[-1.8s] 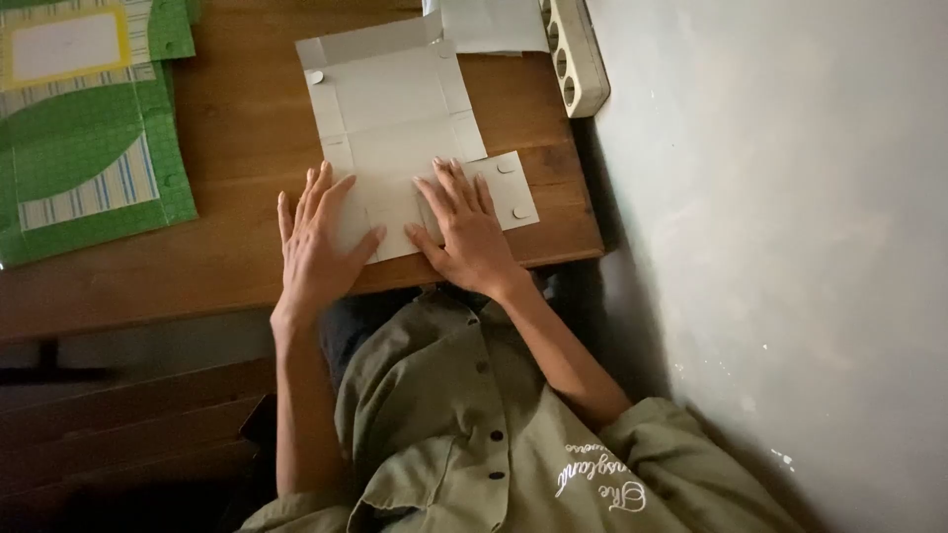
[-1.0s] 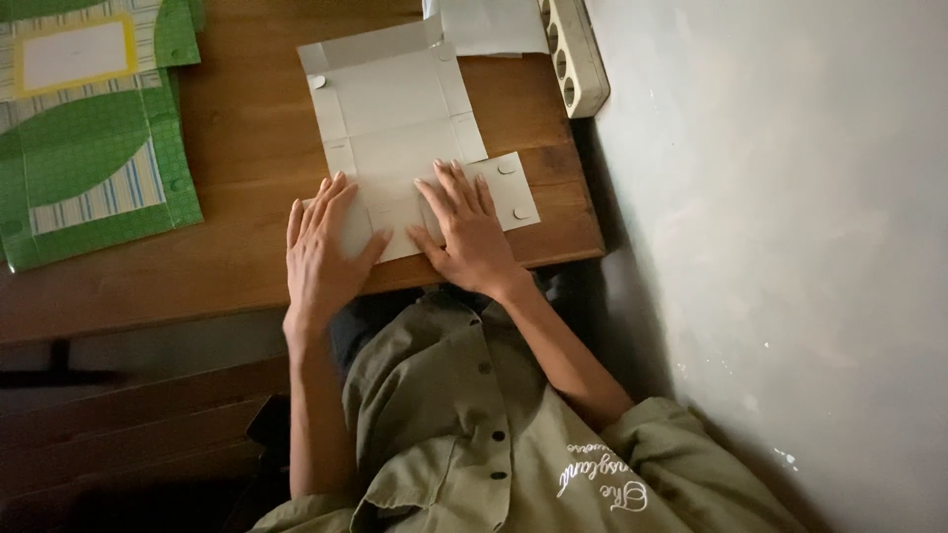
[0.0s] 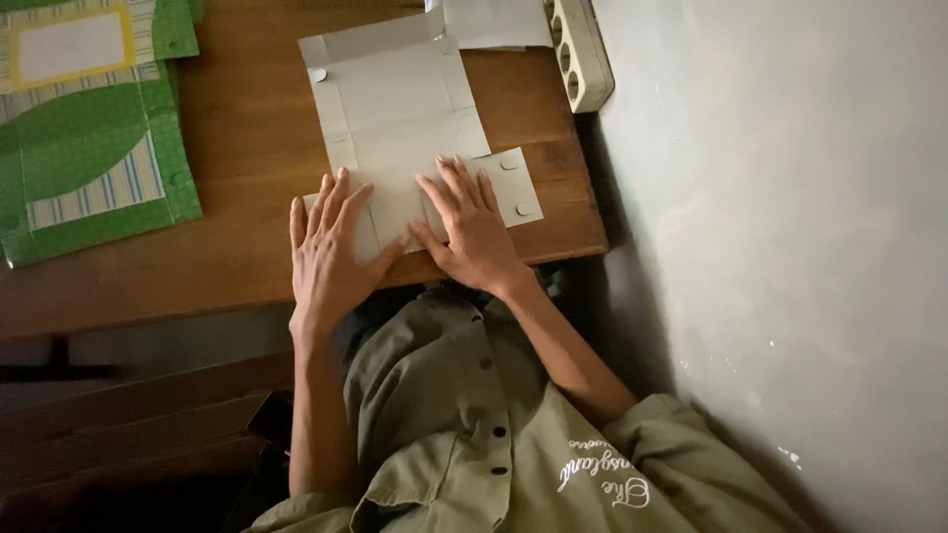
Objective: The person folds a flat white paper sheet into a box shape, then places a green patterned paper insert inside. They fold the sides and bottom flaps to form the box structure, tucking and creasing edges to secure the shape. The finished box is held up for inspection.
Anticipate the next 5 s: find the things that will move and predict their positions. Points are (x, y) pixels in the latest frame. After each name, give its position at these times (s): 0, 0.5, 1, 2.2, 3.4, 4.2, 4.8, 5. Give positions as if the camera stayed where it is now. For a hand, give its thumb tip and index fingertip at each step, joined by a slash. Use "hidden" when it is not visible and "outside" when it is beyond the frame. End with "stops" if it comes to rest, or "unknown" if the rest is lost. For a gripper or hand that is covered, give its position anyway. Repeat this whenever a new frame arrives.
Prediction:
green patterned cardboard box blank with white inside: (407, 148) (407, 149) (411, 154) (408, 154) (405, 153) (425, 175) (438, 189) (435, 188)
left hand: (409, 245)/(372, 189) (370, 237)/(379, 201) (406, 242)/(364, 196) (398, 243)/(381, 206) (402, 232)/(382, 205) (491, 270)/(455, 226) (530, 299)/(475, 232) (532, 289)/(477, 225)
right hand: (411, 223)/(416, 179) (429, 216)/(427, 171) (523, 204)/(528, 176) (459, 240)/(462, 201) (487, 197)/(476, 201) (527, 220)/(541, 179) (540, 218)/(548, 172) (536, 232)/(546, 176)

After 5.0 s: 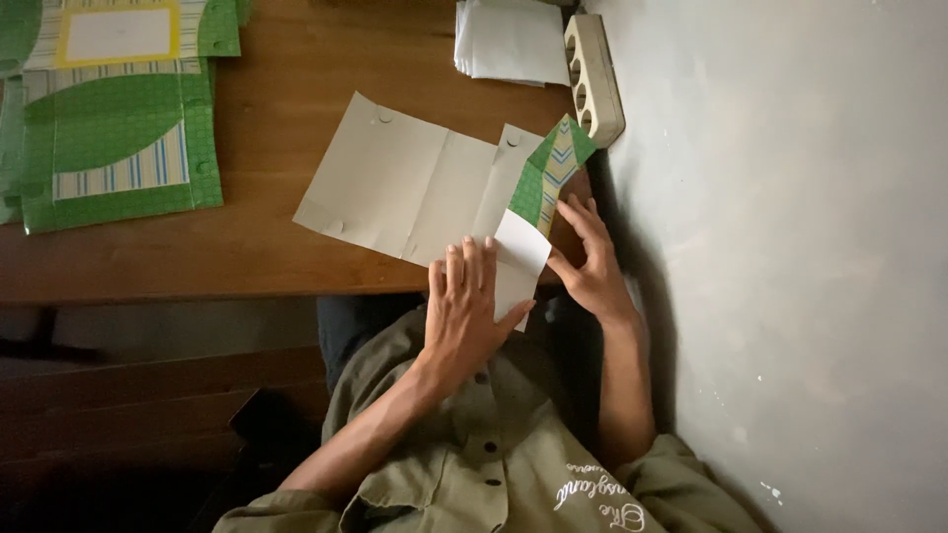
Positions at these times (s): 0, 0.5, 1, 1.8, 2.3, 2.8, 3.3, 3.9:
green patterned cardboard box blank with white inside: (452, 201) (458, 205) (459, 200) (453, 200) (468, 201) (476, 205) stops
left hand: (535, 307)/(488, 240) (536, 303)/(495, 248) (493, 301)/(494, 255) (483, 260)/(468, 203) (482, 250)/(460, 193) (503, 266)/(489, 201) (505, 263)/(497, 204) (507, 265)/(496, 202)
right hand: (543, 253)/(557, 201) (536, 244)/(543, 217) (570, 236)/(573, 215) (523, 245)/(552, 203) (550, 201)/(561, 160) (567, 198)/(564, 185) (572, 203)/(573, 173) (562, 241)/(567, 195)

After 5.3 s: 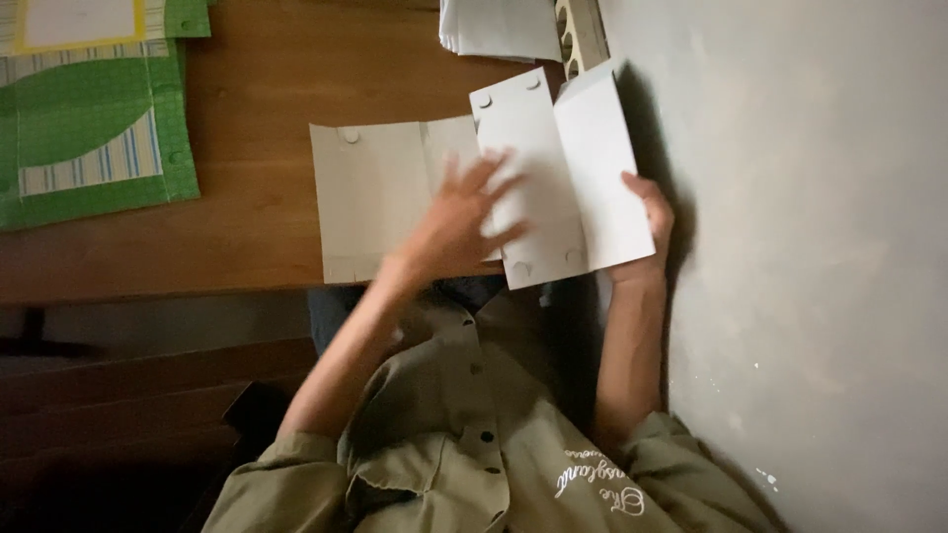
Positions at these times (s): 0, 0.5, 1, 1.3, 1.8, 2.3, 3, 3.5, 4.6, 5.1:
green patterned cardboard box blank with white inside: (486, 187) (415, 181) (412, 189) (420, 184) stops
left hand: (531, 227)/(530, 179) (440, 259)/(439, 201) (378, 204)/(342, 146) (456, 205)/(444, 162) (462, 209)/(444, 161) (462, 207)/(442, 153) (463, 207)/(443, 158) (464, 208)/(445, 160) (420, 202)/(379, 144) (417, 219)/(353, 153)
right hand: (621, 171)/(598, 166) (430, 208)/(433, 172) (435, 222)/(440, 181) (468, 228)/(467, 187) (479, 204)/(485, 161) (476, 115)/(514, 83) (489, 218)/(509, 172) (481, 166)/(510, 121) (485, 224)/(504, 179) (491, 159)/(505, 133)

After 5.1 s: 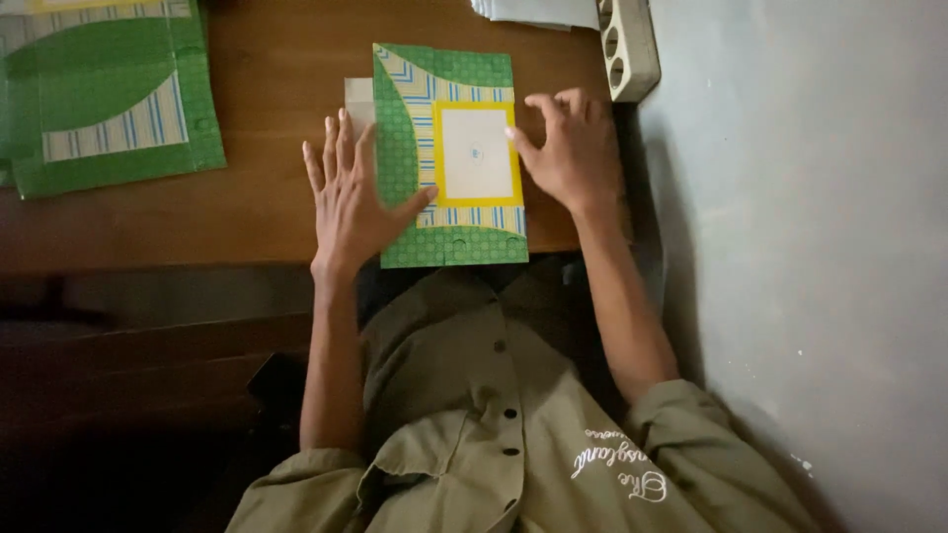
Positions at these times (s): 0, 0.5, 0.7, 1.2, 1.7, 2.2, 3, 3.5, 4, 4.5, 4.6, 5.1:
green patterned cardboard box blank with white inside: (443, 158) (448, 153) (455, 168) (456, 162) (443, 143) (473, 148) (473, 143) (464, 157) (452, 157) (477, 163) (480, 163) (488, 168)
left hand: (440, 196)/(374, 125) (451, 213)/(379, 124) (445, 271)/(397, 149) (408, 253)/(421, 226) (467, 177)/(482, 178) (571, 176)/(576, 127) (383, 223)/(318, 168) (336, 225)/(315, 169) (368, 192)/(322, 112) (448, 223)/(448, 186) (444, 223)/(447, 189) (412, 193)/(394, 126)
right hand: (514, 134)/(530, 106) (504, 171)/(518, 134) (508, 191)/(526, 146) (506, 194)/(522, 149) (511, 182)/(495, 167) (678, 171)/(664, 141) (591, 191)/(628, 158) (547, 238)/(610, 176) (448, 209)/(448, 163) (478, 176)/(482, 127) (457, 186)/(451, 147) (463, 203)/(451, 165)

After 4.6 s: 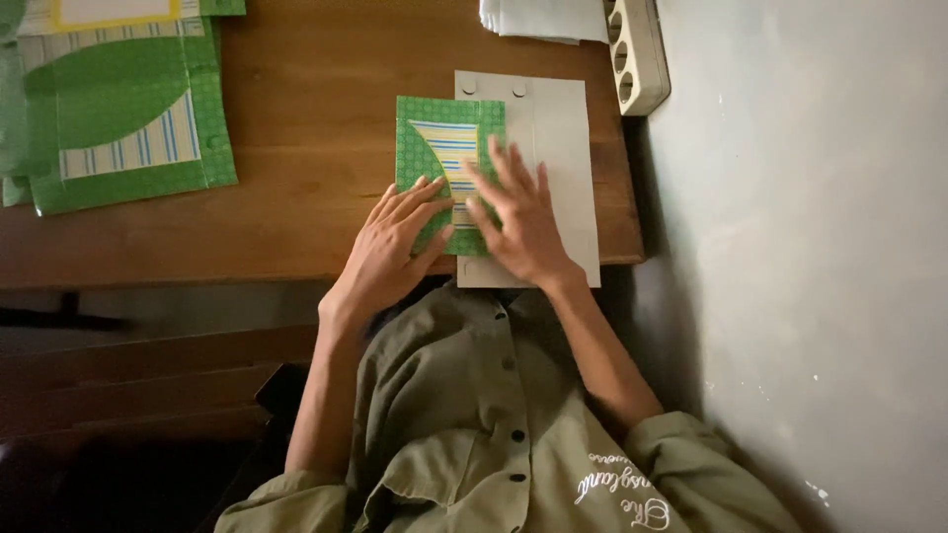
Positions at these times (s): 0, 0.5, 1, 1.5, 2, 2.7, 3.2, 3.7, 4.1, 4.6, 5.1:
green patterned cardboard box blank with white inside: (489, 178) (497, 182) (497, 181) (500, 182) (501, 183) (503, 181) (506, 183) (504, 182) (502, 181) (473, 185) (429, 158)
left hand: (452, 237)/(456, 203) (421, 207)/(404, 140) (403, 126)/(373, 67) (422, 219)/(381, 147) (411, 220)/(382, 151) (402, 141)/(377, 85) (415, 244)/(391, 176) (416, 165)/(399, 102) (421, 137)/(412, 100) (381, 100)/(381, 87) (268, 81)/(279, 54)
right hand: (466, 200)/(460, 161) (472, 217)/(460, 179) (473, 216)/(462, 172) (473, 216)/(462, 177) (472, 216)/(461, 178) (473, 214)/(464, 174) (474, 216)/(467, 175) (473, 215)/(464, 177) (495, 198)/(499, 151) (483, 185)/(490, 137) (529, 160)/(510, 84)

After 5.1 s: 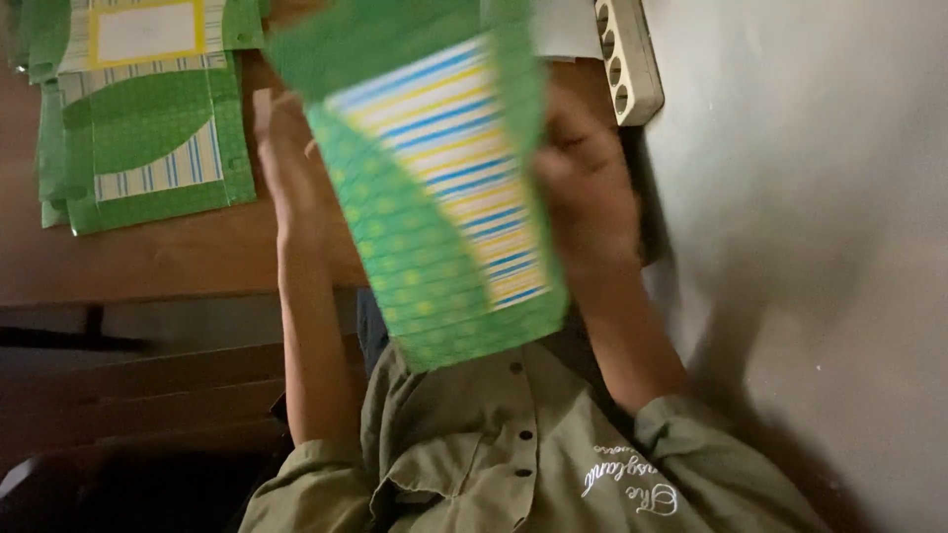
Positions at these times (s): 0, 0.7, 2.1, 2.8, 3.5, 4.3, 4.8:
green patterned cardboard box blank with white inside: (437, 170) (473, 201) (457, 205) (431, 212) stops
left hand: (289, 106)/(298, 82) (373, 138)/(349, 88) (518, 224)/(511, 169) (522, 250)/(514, 200) stops
right hand: (528, 165)/(509, 98) (595, 184)/(596, 160) (536, 246)/(537, 198) (523, 226)/(526, 188) (514, 144)/(534, 116) (521, 236)/(536, 183) (519, 176)/(528, 147)

